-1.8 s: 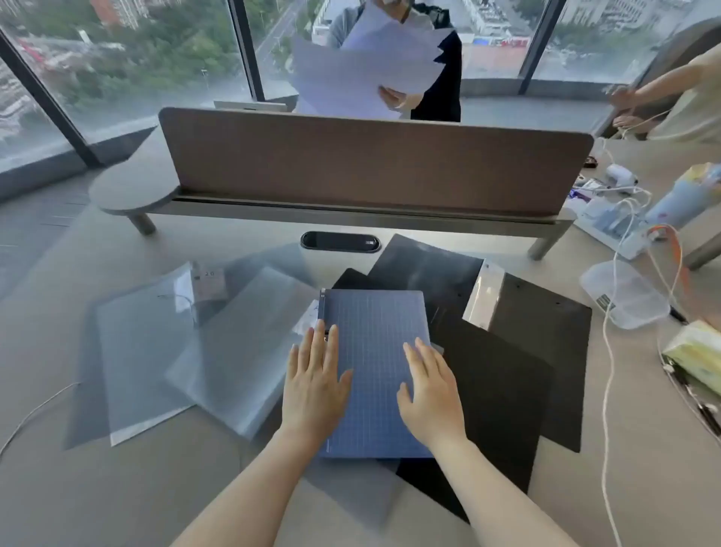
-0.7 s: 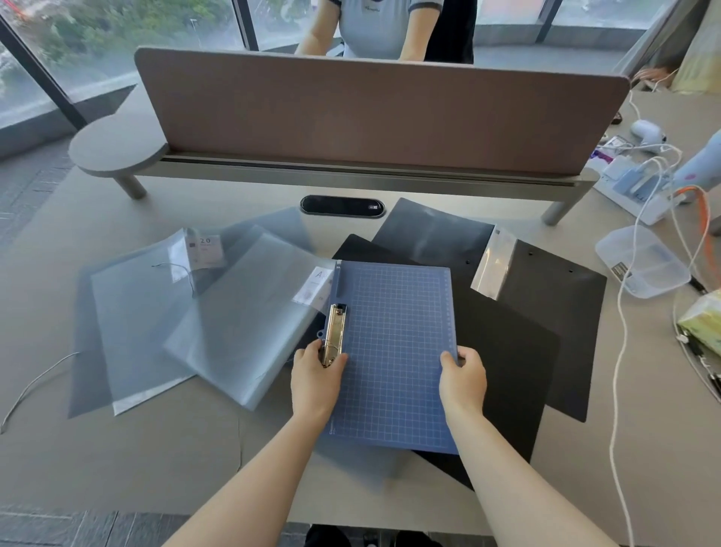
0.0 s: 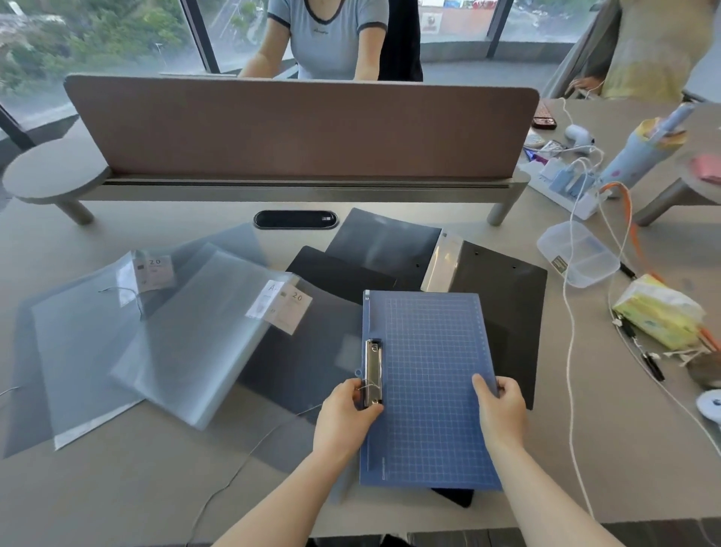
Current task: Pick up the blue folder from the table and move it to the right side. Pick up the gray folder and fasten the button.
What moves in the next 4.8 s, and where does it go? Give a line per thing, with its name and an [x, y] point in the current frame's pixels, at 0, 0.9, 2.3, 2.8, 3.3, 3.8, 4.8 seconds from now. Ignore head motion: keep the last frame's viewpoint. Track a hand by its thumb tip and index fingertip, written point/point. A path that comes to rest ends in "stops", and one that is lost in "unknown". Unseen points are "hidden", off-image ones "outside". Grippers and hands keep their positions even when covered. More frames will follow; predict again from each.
blue clipboard folder: [426, 386] [440, 392] [455, 349] stops
translucent gray folder: [225, 338] [225, 338] [259, 353] [248, 316] [258, 281] [308, 266] [352, 398]
left hand: [379, 404]/[370, 386] [370, 395]/[367, 388] [264, 350]/[235, 327] [246, 308]/[220, 287] [191, 257]/[189, 258] [209, 227]/[220, 230] [306, 364]/[281, 346]
right hand: [478, 374]/[485, 383] [470, 375]/[491, 367] [289, 280]/[297, 265] [247, 245]/[253, 244] [248, 204]/[249, 173] [365, 244]/[345, 247] [407, 374]/[426, 390]

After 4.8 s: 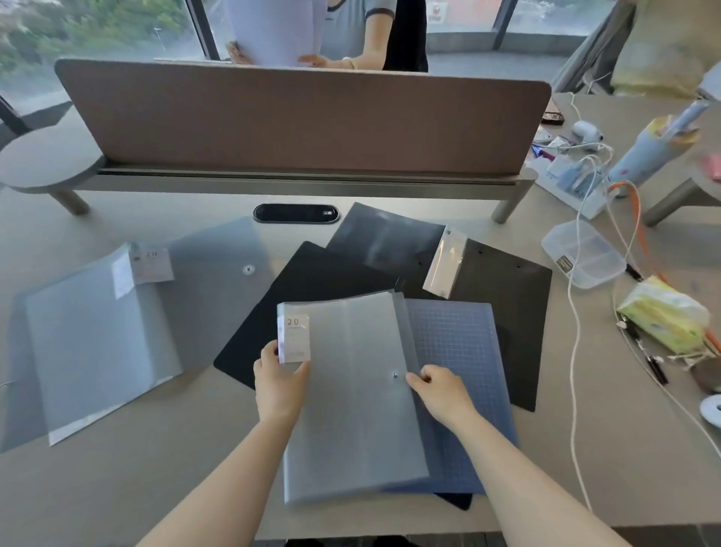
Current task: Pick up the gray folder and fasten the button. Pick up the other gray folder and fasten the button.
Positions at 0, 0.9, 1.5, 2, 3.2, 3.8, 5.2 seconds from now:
translucent gray folder: [351, 395] [352, 393] [353, 394] [351, 392] [395, 393] [442, 397] [446, 326]
left hand: [306, 362]/[281, 343] [390, 398]/[376, 351] [390, 393]/[364, 344] [388, 395]/[363, 343] [339, 363]/[338, 370] [391, 368]/[385, 349] [182, 344]/[156, 323]
right hand: [409, 374]/[428, 391] [406, 356]/[404, 362] [397, 378]/[403, 394] [390, 347]/[396, 358] [465, 365]/[454, 359] [498, 378]/[499, 372] [245, 316]/[248, 289]

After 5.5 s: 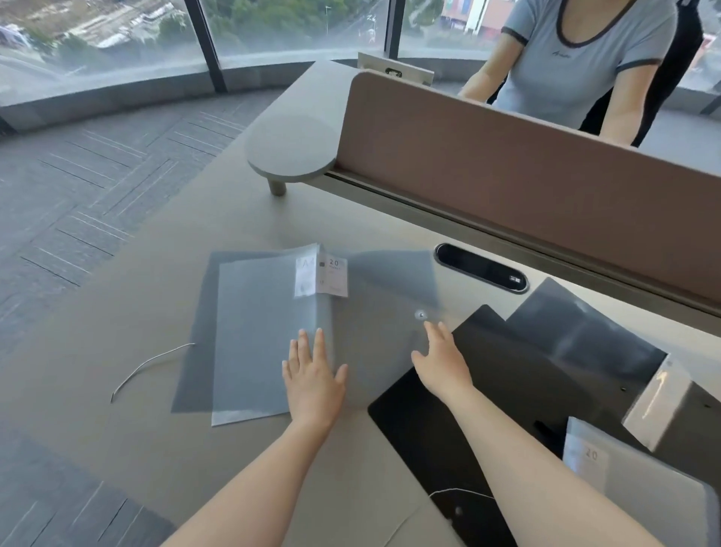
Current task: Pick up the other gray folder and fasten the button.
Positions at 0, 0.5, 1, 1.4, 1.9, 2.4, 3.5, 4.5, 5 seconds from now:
translucent gray folder: [306, 329] [306, 328] [285, 328] [268, 328] [249, 323] [325, 287] [425, 409] [359, 427] [358, 427]
left hand: [340, 360]/[313, 327] [331, 356]/[296, 324] [304, 355]/[279, 329] [279, 348]/[253, 332] [244, 340]/[214, 325] [249, 315]/[225, 290] [377, 409]/[369, 399] [317, 429]/[280, 405] [376, 442]/[370, 393]
right hand: [419, 349]/[428, 319] [423, 315]/[433, 297] [414, 310]/[416, 314] [391, 312]/[397, 299] [379, 296]/[362, 282] [422, 281]/[410, 266] [500, 393]/[490, 384] [429, 424]/[440, 439] [437, 420]/[434, 427]

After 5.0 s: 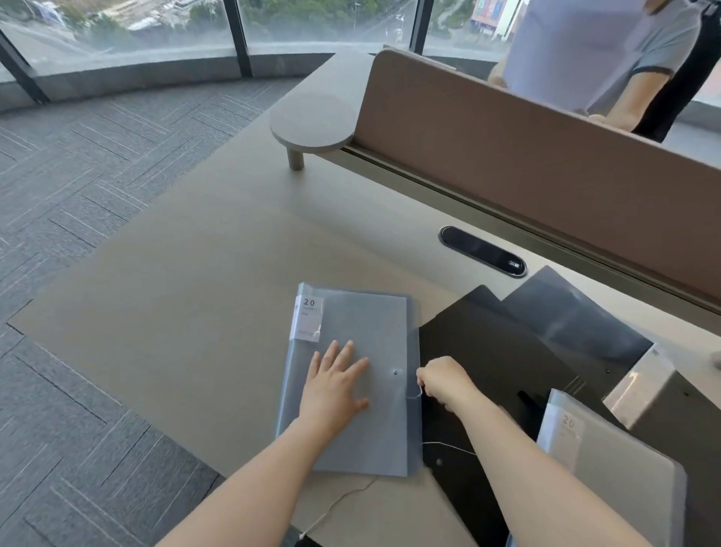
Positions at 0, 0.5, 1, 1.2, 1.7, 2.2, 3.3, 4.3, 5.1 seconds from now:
translucent gray folder: [353, 380] [348, 378] [350, 377] [349, 377] [350, 377] [351, 384] [603, 506] outside [586, 486]
left hand: [369, 395]/[366, 352] [368, 397]/[367, 353] [368, 396]/[368, 354] [369, 397]/[367, 353] [356, 386]/[351, 345] [316, 354]/[292, 351] [532, 421]/[518, 419] [568, 485]/[549, 466] [533, 417]/[504, 425]
right hand: [427, 381]/[424, 387] [383, 360]/[386, 372] [425, 374]/[427, 389] [414, 356]/[411, 370] [409, 346]/[413, 348] [425, 387]/[428, 393] [656, 510]/[641, 511] outside [646, 487]/[637, 500]

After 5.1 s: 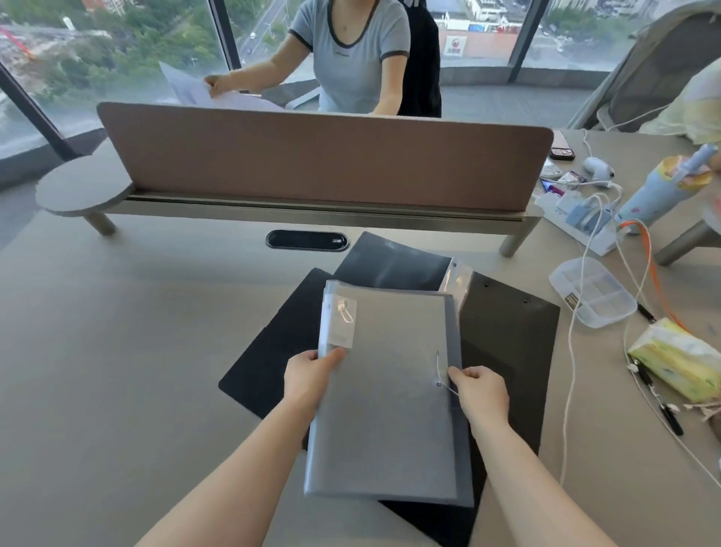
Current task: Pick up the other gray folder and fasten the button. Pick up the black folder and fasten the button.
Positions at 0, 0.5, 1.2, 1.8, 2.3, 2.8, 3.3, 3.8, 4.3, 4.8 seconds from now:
translucent gray folder: [389, 389] [213, 400] [94, 418] [102, 414] stops
black folder with cutout: [287, 350] [287, 350] [287, 350] [287, 350] [287, 350] [287, 350] [287, 350] [287, 350] [368, 377] [298, 354]
left hand: [344, 356]/[334, 375] [172, 364]/[175, 378] [55, 394]/[59, 398] [60, 389]/[65, 399] [73, 363]/[54, 353] [247, 336]/[244, 322] [359, 375]/[353, 346] [380, 398]/[365, 354] [372, 380]/[345, 334] [315, 325]/[297, 287]
right hand: [453, 368]/[453, 381] [293, 361]/[294, 374] [181, 379]/[185, 385] [187, 380]/[194, 385] [229, 358]/[226, 374] [340, 349]/[336, 359] [426, 351]/[433, 333] [427, 344]/[434, 322] [423, 315]/[427, 322] [347, 245]/[346, 256]

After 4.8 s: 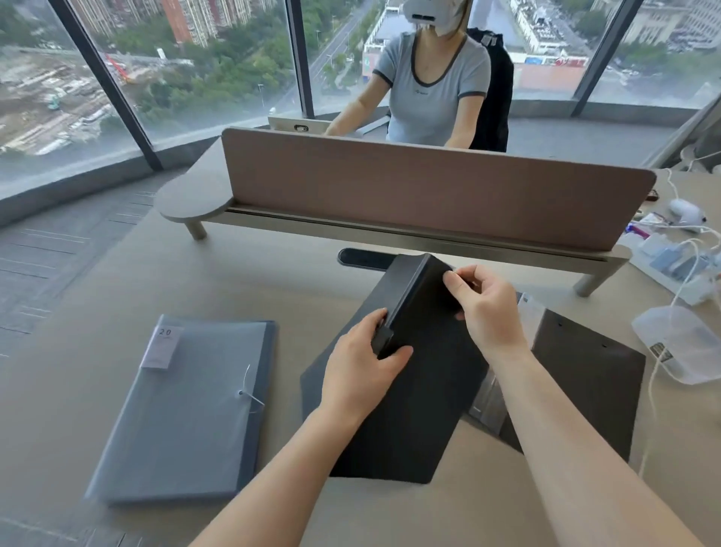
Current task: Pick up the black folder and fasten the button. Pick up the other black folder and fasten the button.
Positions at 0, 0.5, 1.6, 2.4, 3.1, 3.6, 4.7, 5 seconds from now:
black folder with cutout: [400, 372] [342, 340] [344, 407] [209, 399] [215, 404] [212, 403] [203, 386] [203, 386]
left hand: [409, 345]/[391, 307] [312, 307]/[318, 299] [282, 393]/[285, 371] [129, 390]/[140, 369] [135, 387]/[137, 375] [136, 383]/[125, 371] [435, 369]/[435, 357] [494, 383]/[476, 351]
right hand: [447, 272]/[445, 283] [394, 262]/[407, 238] [398, 390]/[393, 384] [258, 384]/[259, 382] [248, 381]/[266, 367] [250, 383]/[273, 366] [467, 377]/[458, 372] [526, 366]/[531, 348]

